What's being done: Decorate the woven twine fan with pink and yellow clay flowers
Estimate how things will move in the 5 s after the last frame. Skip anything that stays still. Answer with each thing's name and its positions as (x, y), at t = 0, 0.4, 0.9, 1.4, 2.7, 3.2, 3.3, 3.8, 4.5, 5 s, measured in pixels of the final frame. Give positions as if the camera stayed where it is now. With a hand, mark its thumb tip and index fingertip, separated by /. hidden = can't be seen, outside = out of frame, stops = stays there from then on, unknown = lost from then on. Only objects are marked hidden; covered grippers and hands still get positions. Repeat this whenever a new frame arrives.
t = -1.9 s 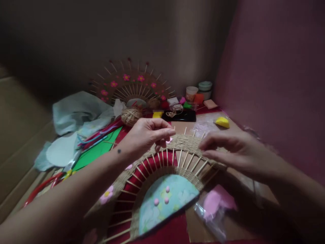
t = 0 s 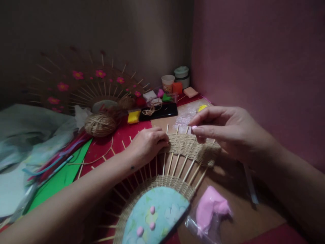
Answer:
woven twine fan: (145, 185) (145, 185) (145, 185) (148, 183) (159, 185) stops
small pink clay ball: (194, 129) (194, 130) (193, 131) (176, 145) (168, 146) stops
small pink clay ball: (152, 209) (152, 209) (152, 209) (152, 209) (152, 209) (152, 209) (152, 209) (163, 174) (173, 142) (172, 142)
left hand: (168, 141)/(168, 144) (164, 146)/(169, 146) (162, 147)/(169, 146) (140, 147)/(144, 145) (119, 148)/(126, 148) (118, 150)/(126, 149) (119, 151)/(127, 150) (120, 155)/(131, 153) (122, 154)/(133, 152) (123, 154)/(132, 152)
right hand: (191, 130)/(191, 126) (190, 132)/(189, 128) (190, 132)/(189, 129) (179, 146)/(174, 149) (173, 147)/(178, 155) (170, 156)/(169, 163) (167, 183)/(164, 193) (153, 219)/(156, 224) (173, 140)/(173, 144) (174, 142)/(173, 147)

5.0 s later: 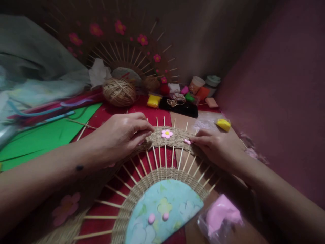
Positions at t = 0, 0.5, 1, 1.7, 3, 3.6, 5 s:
woven twine fan: (151, 177) (149, 180) (147, 182) (151, 176) stops
small pink clay ball: (151, 218) (151, 218) (175, 170) (191, 137) stops
small pink clay ball: (166, 216) (166, 216) (166, 216) (166, 216) (166, 216) hidden (188, 136)
right hand: (196, 141)/(189, 145) (193, 180)/(182, 179) (152, 218)/(157, 228) (194, 135)/(192, 137) (196, 135)/(191, 138) (174, 217)/(174, 221) (191, 132)/(189, 136)

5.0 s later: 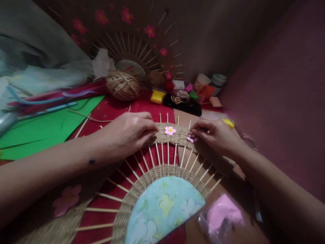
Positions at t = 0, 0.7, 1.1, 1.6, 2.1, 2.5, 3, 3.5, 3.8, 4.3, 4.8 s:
woven twine fan: (152, 174) (152, 169) (153, 167) (152, 164) (151, 164) (149, 167) (151, 172) (156, 181) (154, 181) (156, 184) (155, 185)
left hand: (155, 133)/(158, 136) (149, 128)/(149, 120) (149, 123)/(148, 113) (179, 115)/(177, 111) (184, 112)/(180, 108) (177, 104)/(180, 103) (184, 101)/(185, 98) (209, 132)/(212, 127) (204, 135)/(208, 134) (200, 140)/(214, 133) (195, 154)/(211, 140)
right hand: (195, 130)/(192, 134) (206, 127)/(205, 127) (208, 128)/(211, 128) (211, 129)/(212, 125) (217, 123)/(218, 123) (212, 115)/(209, 120) (209, 116)/(193, 119) (216, 127)/(193, 122) (215, 127)/(198, 121) (219, 128)/(202, 122) (219, 130)/(200, 121)

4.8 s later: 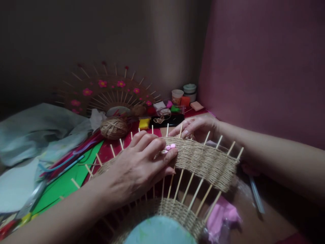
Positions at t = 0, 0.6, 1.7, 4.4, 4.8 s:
woven twine fan: (148, 206) (149, 208) (149, 209) (153, 225) (152, 226)
left hand: (170, 167)/(179, 151) (162, 166)/(173, 149) (164, 167)/(174, 150) (175, 172)/(192, 145) (168, 176)/(182, 141)
right hand: (186, 139)/(169, 138) (187, 140)/(170, 140) (187, 139)/(171, 137) (203, 132)/(186, 146) (201, 133)/(199, 142)

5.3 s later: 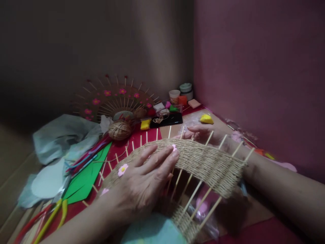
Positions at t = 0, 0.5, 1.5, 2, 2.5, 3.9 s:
left hand: (165, 175)/(177, 155) (154, 172)/(163, 147) (159, 171)/(171, 152) (163, 172)/(172, 150) (163, 170)/(170, 143) (165, 174)/(167, 146)

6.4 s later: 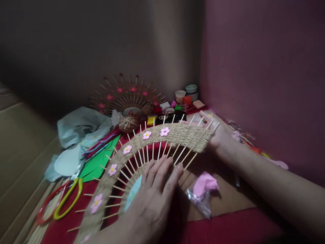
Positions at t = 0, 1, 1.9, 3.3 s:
woven twine fan: (142, 172) (145, 169) (127, 186) (127, 186)
yellow clay packet: hidden (205, 115) (166, 155) (174, 159)
left hand: (165, 188)/(181, 169) (167, 181)/(176, 162) (149, 164)/(154, 157) (161, 165)/(165, 165)
right hand: (195, 110)/(183, 119) (200, 116)/(201, 112) (174, 160)/(172, 157) (175, 165)/(167, 151)

